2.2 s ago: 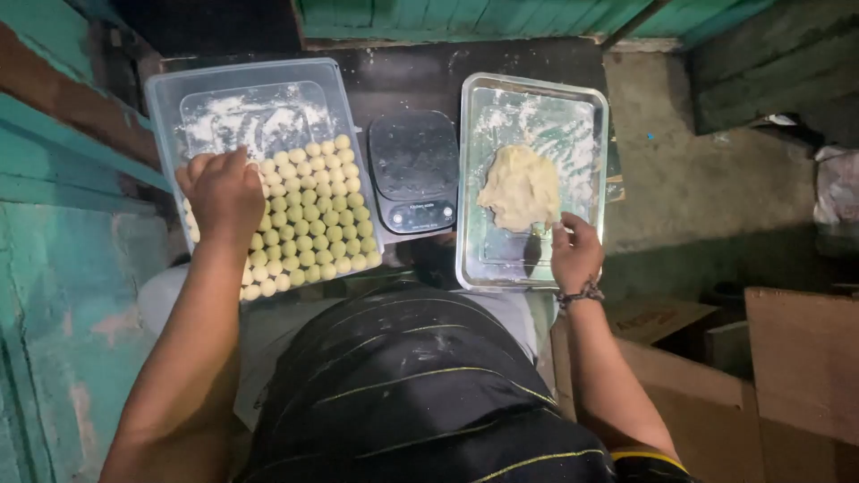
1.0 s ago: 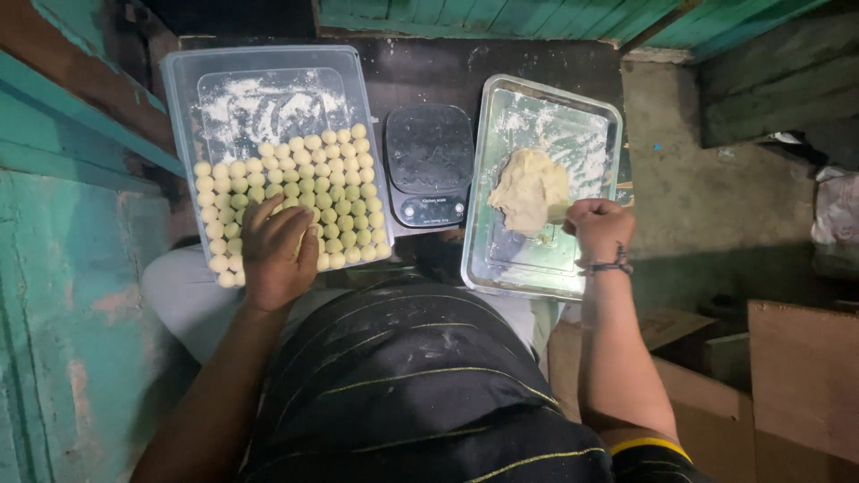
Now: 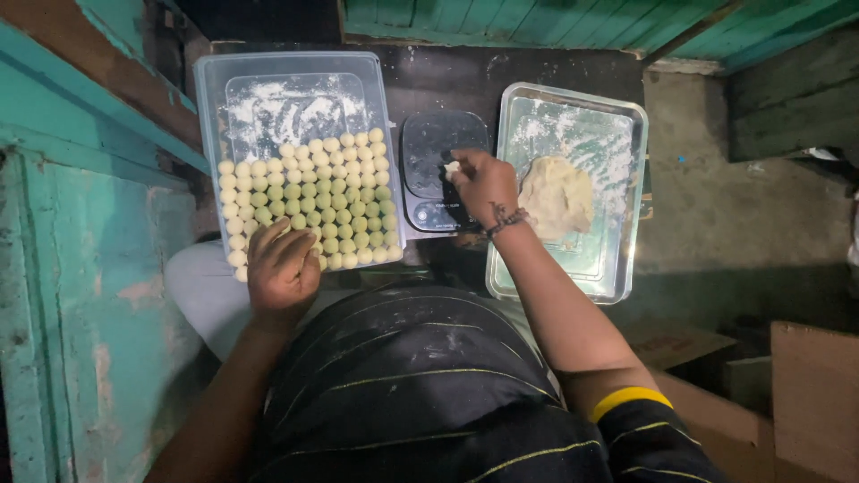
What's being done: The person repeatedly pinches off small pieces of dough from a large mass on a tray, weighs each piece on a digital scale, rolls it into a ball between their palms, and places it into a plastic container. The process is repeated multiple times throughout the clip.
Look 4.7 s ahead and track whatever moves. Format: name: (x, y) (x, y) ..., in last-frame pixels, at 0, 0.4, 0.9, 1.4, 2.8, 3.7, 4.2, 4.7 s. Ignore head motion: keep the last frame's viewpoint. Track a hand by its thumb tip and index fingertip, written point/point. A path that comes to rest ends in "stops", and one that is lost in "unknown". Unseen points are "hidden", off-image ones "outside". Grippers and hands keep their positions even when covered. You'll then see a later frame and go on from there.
left hand: (315, 249)/(316, 241) (303, 260)/(306, 251) (312, 254)/(314, 244) (317, 253)/(319, 246) (316, 256)/(319, 248) (344, 166)/(370, 136) (424, 248)/(425, 196) (458, 253)/(446, 173)
right hand: (454, 176)/(452, 156) (454, 175)/(450, 168) (453, 180)/(450, 171) (567, 193)/(565, 190) (458, 164)/(454, 162) (351, 213)/(347, 209) (452, 163)/(418, 120) (491, 168)/(381, 131)

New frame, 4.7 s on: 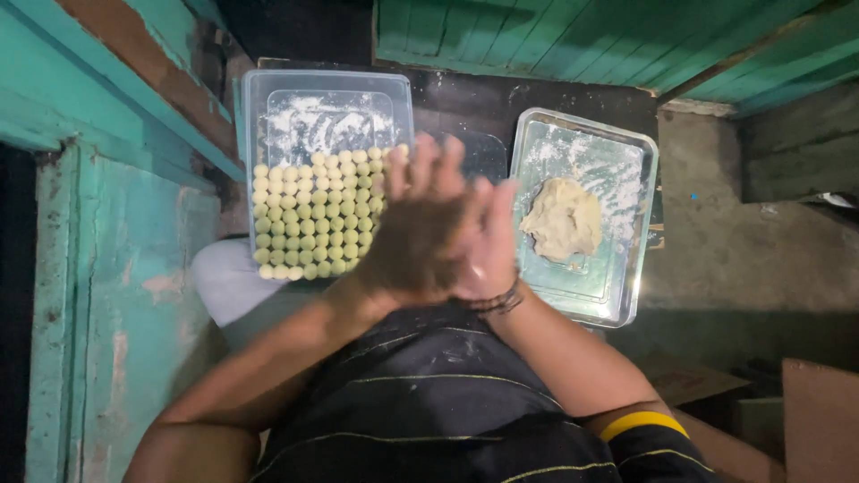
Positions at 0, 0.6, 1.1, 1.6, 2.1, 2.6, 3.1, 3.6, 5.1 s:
left hand: (477, 259)/(473, 182) (479, 282)/(487, 189) (499, 311)/(520, 235) (498, 300)/(517, 209) (505, 314)/(514, 229) (501, 340)/(517, 248) (495, 316)/(500, 226) (511, 348)/(529, 260) (475, 282)/(484, 199)
right hand: (515, 180)/(416, 140) (512, 179)/(413, 143) (520, 174)/(424, 145) (520, 190)/(422, 154) (526, 194)/(431, 160) (514, 222)/(428, 178) (519, 225)/(410, 194) (542, 212)/(441, 172) (493, 168)/(406, 141)

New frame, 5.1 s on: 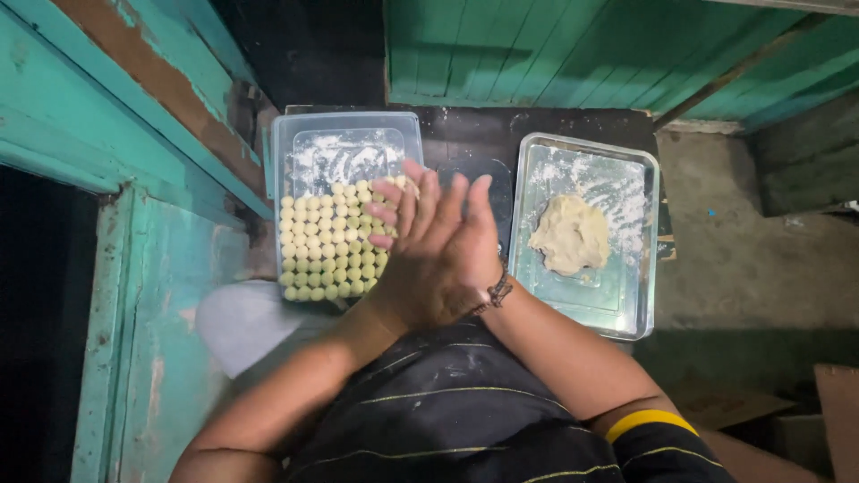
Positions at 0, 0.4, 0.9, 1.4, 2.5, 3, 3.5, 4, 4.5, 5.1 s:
small dough piece: hidden hidden hidden hidden hidden hidden (601, 255) (592, 261) (611, 245) (524, 209)
left hand: (481, 282)/(483, 204) (478, 283)/(482, 194) (388, 248)/(372, 204) (443, 225)/(420, 147) (336, 195)/(330, 189) (333, 195)/(327, 189) (358, 214)/(355, 201) (356, 229)/(353, 219) (335, 237)/(333, 229) (271, 277)/(266, 267)
right hand: (491, 179)/(411, 161) (487, 164)/(408, 152) (476, 164)/(395, 169) (421, 196)/(384, 196) (588, 224)/(585, 220) (610, 264)/(615, 261) (594, 258)/(606, 253) (602, 257)/(603, 260) (622, 244)/(625, 242) (520, 213)/(519, 201)

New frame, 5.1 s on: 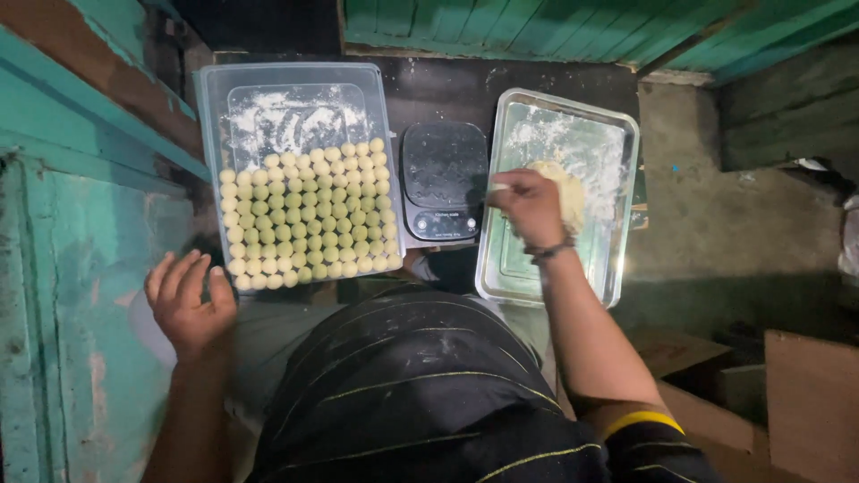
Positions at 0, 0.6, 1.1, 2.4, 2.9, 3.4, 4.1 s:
small dough piece: (498, 188) (448, 181) (445, 181) (451, 179) (449, 178) (447, 184) hidden
left hand: (212, 272)/(205, 261) (201, 288)/(202, 283) (202, 290)/(197, 279) (201, 287)/(198, 277) (196, 293)/(193, 282) (208, 284)/(204, 274) (325, 189)/(345, 163)
right hand: (493, 191)/(492, 178) (454, 181)/(441, 182) (449, 180)/(444, 178) (525, 180)/(526, 182) (454, 177)/(454, 182) (445, 189)/(438, 179) (370, 240)/(341, 230)

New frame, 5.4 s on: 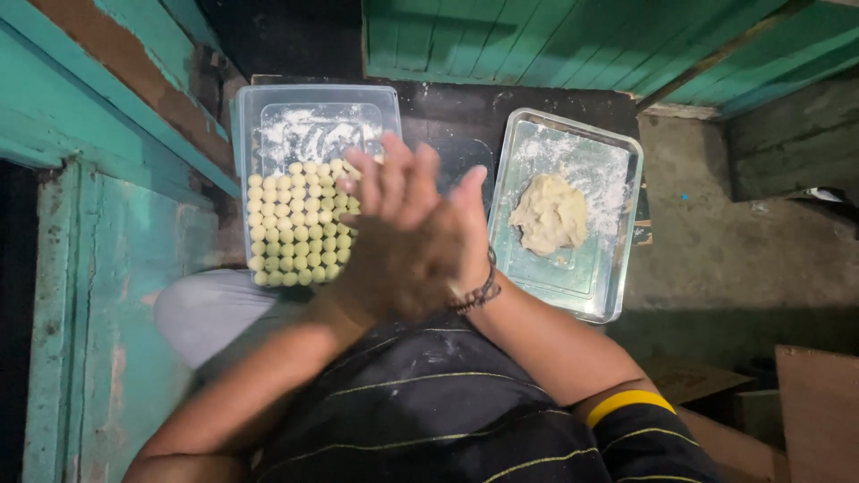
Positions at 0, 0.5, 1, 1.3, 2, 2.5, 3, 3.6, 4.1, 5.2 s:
left hand: (451, 290)/(454, 193) (435, 258)/(427, 173) (446, 273)/(441, 183) (449, 273)/(451, 187) (440, 271)/(437, 182) (377, 257)/(375, 212) (442, 253)/(425, 161) (404, 264)/(408, 197) (440, 256)/(432, 173) (441, 254)/(433, 170)
right hand: (475, 175)/(375, 147) (465, 259)/(431, 198) (476, 172)/(372, 151) (461, 187)/(360, 161) (472, 169)/(369, 147) (478, 164)/(371, 146) (468, 175)/(387, 150) (470, 167)/(370, 152) (458, 176)/(352, 164) (464, 171)/(361, 156)

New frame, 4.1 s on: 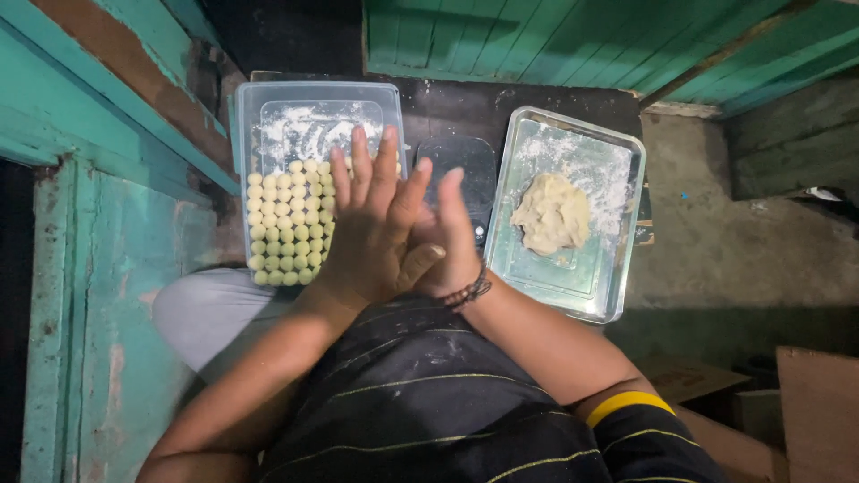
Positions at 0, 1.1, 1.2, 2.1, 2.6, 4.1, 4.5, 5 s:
small dough piece: hidden hidden hidden (384, 197) (410, 212) (289, 169) stops
left hand: (441, 254)/(433, 169) (442, 252)/(434, 166) (455, 264)/(456, 181) (403, 210)/(391, 159) (419, 219)/(414, 202) (292, 176)/(286, 161) (304, 197)/(295, 174) (311, 210)/(309, 195)
right hand: (460, 172)/(352, 159) (466, 167)/(361, 151) (474, 159)/(378, 140) (382, 196)/(354, 179) (440, 176)/(395, 172) (580, 257)/(590, 250) (569, 240)/(585, 239) (564, 250)/(578, 236)

